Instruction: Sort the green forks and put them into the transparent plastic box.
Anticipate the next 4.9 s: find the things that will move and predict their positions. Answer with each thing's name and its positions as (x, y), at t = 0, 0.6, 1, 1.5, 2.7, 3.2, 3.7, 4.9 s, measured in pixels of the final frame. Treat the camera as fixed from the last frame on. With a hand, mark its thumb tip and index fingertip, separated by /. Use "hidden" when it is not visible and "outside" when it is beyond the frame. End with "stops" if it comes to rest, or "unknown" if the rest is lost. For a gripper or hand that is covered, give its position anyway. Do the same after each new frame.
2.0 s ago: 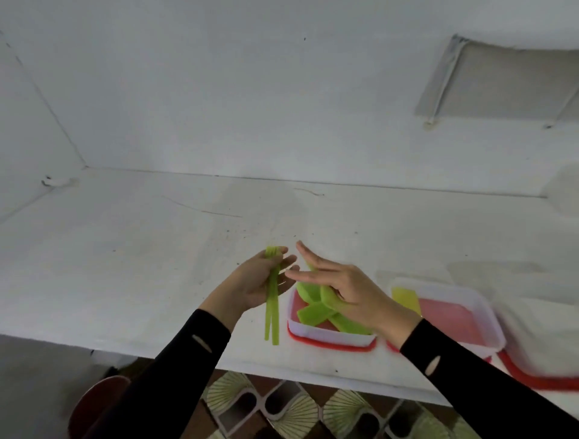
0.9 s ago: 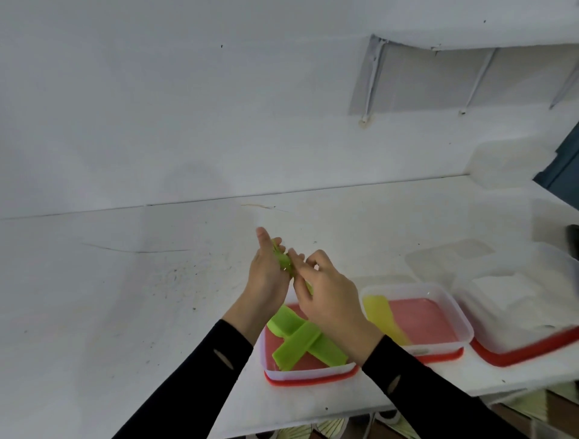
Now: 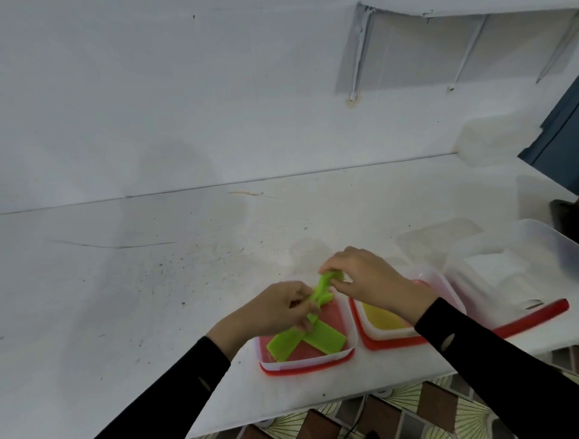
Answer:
bunch of green plastic forks: (319, 291) (322, 320) (303, 334) (305, 319) (256, 305) (264, 322) hidden hidden
clear square box with green cutlery: (306, 335) (306, 335) (306, 335) (306, 335) (262, 297) (275, 322) (271, 329) (266, 321)
red square lid: (308, 367) (308, 367) (308, 367) (308, 367) (246, 246) (263, 283) (268, 285) (273, 293)
left hand: (316, 304)/(316, 303) (304, 328)/(308, 317) (302, 316)/(305, 313) (303, 334)/(302, 324) (196, 240)/(201, 230) (227, 321)/(230, 307) (220, 281)/(219, 268) (230, 259)/(241, 269)
right hand: (329, 279)/(321, 273) (338, 271)/(329, 278) (328, 292)/(330, 304) (335, 301)/(329, 299) (306, 264)/(294, 264) (305, 243)/(293, 249) (307, 253)/(306, 247) (303, 243)/(304, 266)

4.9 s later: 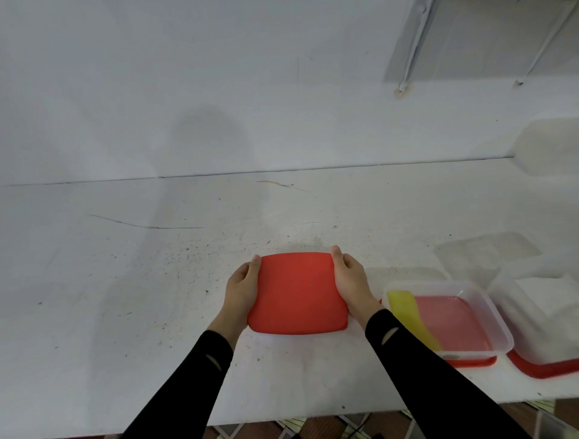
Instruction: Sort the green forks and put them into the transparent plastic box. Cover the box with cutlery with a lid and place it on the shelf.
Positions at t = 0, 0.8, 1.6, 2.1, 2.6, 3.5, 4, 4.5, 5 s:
clear square box with green cutlery: (298, 333) hidden (312, 335) (312, 335) (312, 335) (312, 335) (312, 335) (312, 335) hidden
red square lid: (298, 293) (271, 280) stops
small clear box with yellow cutlery: (445, 321) (445, 321) (461, 329) (458, 340) (453, 341) (439, 333) (388, 305) stops
small red rectangular lid: (445, 330) (445, 330) (449, 275) (477, 307) (458, 304) (429, 296) (438, 297) (390, 267) (390, 267)
large clear box with napkins: (543, 312) (543, 312) (543, 312) (543, 312) (543, 312) (543, 312) (543, 312) (543, 312) (565, 299)
large red rectangular lid: (545, 369) (545, 369) (545, 369) (545, 369) (545, 369) (545, 369) (545, 369) (545, 369) (478, 283)
left hand: (257, 253)/(268, 264) (336, 260)/(349, 257) (368, 244)/(368, 244) (406, 329)/(404, 314) (385, 291)/(363, 274) (374, 263)/(379, 275) (465, 303)/(439, 269) (473, 287)/(468, 284) (465, 245)/(464, 246)
right hand: (334, 244)/(332, 268) (436, 272)/(425, 263) (497, 326)/(477, 298) (482, 290)/(466, 274) (472, 291)/(462, 270) (455, 259)/(441, 278) (462, 256)/(450, 231) outside outside

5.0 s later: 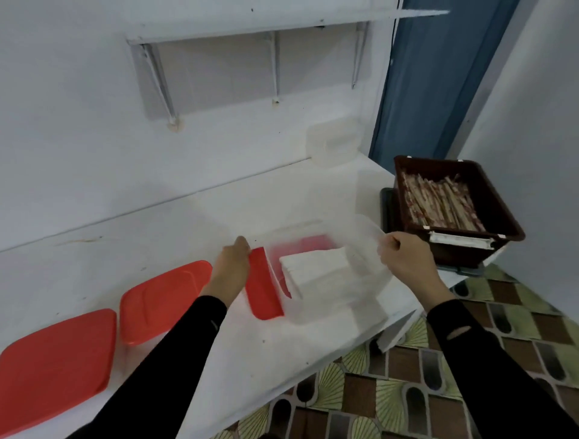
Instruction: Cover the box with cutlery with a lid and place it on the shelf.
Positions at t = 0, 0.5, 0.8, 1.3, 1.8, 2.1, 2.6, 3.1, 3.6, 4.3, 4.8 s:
large clear box with napkins: (324, 270) (299, 254) (297, 271) (290, 273) (292, 273) (293, 273) (298, 275) (301, 266) (270, 268) (241, 263) (303, 246)
large red rectangular lid: (271, 279) (278, 207) (291, 231) (289, 230) (294, 235) (295, 236) (302, 239) (303, 239) (273, 238) (256, 235) (258, 228)
left hand: (241, 251)/(244, 252) (248, 241)/(266, 232) (252, 261)/(259, 245) (243, 231)/(245, 225) (250, 239)/(245, 227) (247, 243)/(244, 228) (255, 223)/(265, 231) (250, 219)/(264, 229) (230, 220)/(228, 208) (307, 257)/(308, 236) (370, 231)/(373, 223)
right hand: (385, 243)/(383, 248) (360, 231)/(351, 241) (361, 222)/(350, 219) (362, 219)/(355, 211) (355, 234)/(357, 223) (360, 236)/(358, 224) (351, 214)/(336, 226) (343, 206)/(334, 222) (311, 203)/(311, 217) (295, 200)/(287, 211) (421, 177)/(408, 179)

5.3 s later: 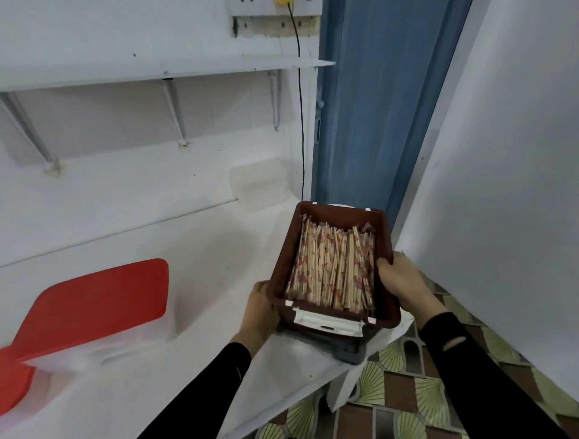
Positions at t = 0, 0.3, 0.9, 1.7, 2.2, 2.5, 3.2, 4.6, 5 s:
brown bin of chopsticks: (333, 270) (320, 261) (304, 320) (302, 324) (297, 330) (297, 330) (297, 330) (253, 358) (22, 156)
grey bin lid: (321, 342) (220, 222) (305, 255) (295, 274) (296, 271) (298, 271) (295, 272) (244, 284) outside
left hand: (274, 308)/(273, 290) (178, 224)/(171, 213) (249, 255)/(249, 249) (245, 239)/(246, 232) (206, 291)/(221, 285) (228, 280)/(229, 285) (330, 274)/(320, 247) (191, 270)/(193, 291) outside
right hand: (381, 259)/(376, 265) (371, 248)/(363, 252) (356, 237)/(358, 231) (282, 309)/(277, 346) (249, 288)/(246, 270) (250, 286)/(246, 268) (368, 247)/(361, 257) (296, 254)/(286, 269) outside

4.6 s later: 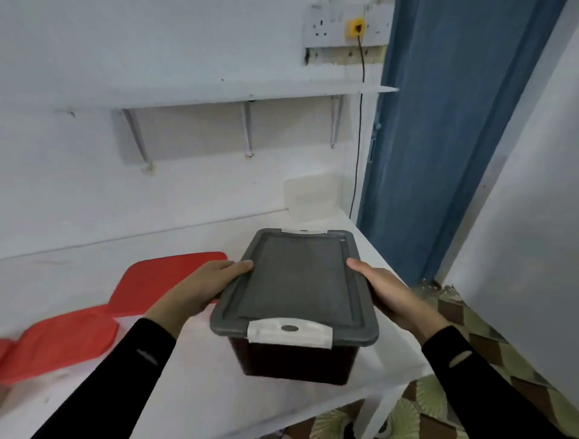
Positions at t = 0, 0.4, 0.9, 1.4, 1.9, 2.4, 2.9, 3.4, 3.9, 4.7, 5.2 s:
clear square box with green cutlery: hidden hidden hidden hidden hidden hidden hidden hidden hidden outside (48, 313)
red square lid: (5, 348) (5, 348) (5, 348) (5, 348) (5, 348) (5, 348) (5, 348) (5, 348) (5, 348) outside (21, 296)
small clear box with yellow cutlery: (63, 373) (63, 373) (63, 373) (63, 373) (63, 373) (63, 373) hidden hidden hidden (63, 382) (72, 277)
small red rectangular lid: (60, 342) (60, 342) (60, 342) (60, 342) (60, 342) (60, 342) (60, 342) (60, 342) (60, 342) (55, 350) (62, 238)
large clear box with napkins: (131, 322) (131, 322) (136, 319) (140, 317) (143, 315) (134, 222) (170, 40) (205, 27) (200, 52) (203, 57) (205, 61)
large red rectangular lid: (158, 281) (158, 281) (158, 281) (158, 281) (173, 283) (176, 191) (182, 18) (204, 11) (201, 23) stops
brown bin of chopsticks: (294, 355) (174, 159) (90, 60) (108, 72) (97, 69) stops
grey bin lid: (297, 282) (177, 60) outside (118, 22) (102, 20) (86, 18) stops
left hand: (253, 263)/(251, 282) (6, 7)/(48, 45) outside outside/(31, 27) (100, 353)/(127, 276) (131, 233)/(107, 176) (189, 64)/outside (242, 64)/(175, 23) (160, 144)/(170, 132) outside (62, 303)/(47, 297)
right hand: (346, 262)/(335, 275) (240, 8)/(229, 24) outside outside/(143, 13) (222, 258)/(224, 268) (248, 173)/(238, 190) outside/(257, 17) (202, 34)/(238, 0) (217, 48)/(237, 27) (108, 317)/(118, 324) (140, 234)/(145, 248)

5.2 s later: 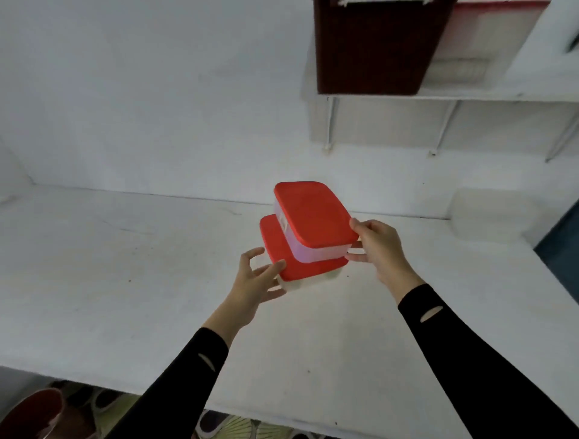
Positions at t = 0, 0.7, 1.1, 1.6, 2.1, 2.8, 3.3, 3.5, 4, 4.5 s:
clear square box with green cutlery: (310, 279) outside outside outside outside stops
red square lid: (291, 257) outside outside outside outside stops
small clear box with yellow cutlery: (312, 248) outside outside outside outside stops
small red rectangular lid: (314, 213) outside outside outside outside stops
translucent white plastic container: (489, 215) (489, 215) (489, 215) (489, 215) (497, 213) (520, 217) outside outside outside outside
left hand: (285, 262)/(267, 251) outside outside/(574, 37) (573, 57)/(533, 43) (562, 59)/(529, 38) (569, 59)/(534, 36) (546, 66)/(534, 42) (559, 62)/(531, 40) (561, 58)/(532, 40) (533, 61)/(529, 41)
right hand: (351, 220)/(353, 235) outside outside outside (489, 214)/(502, 215) (559, 212)/(547, 219) outside outside outside outside

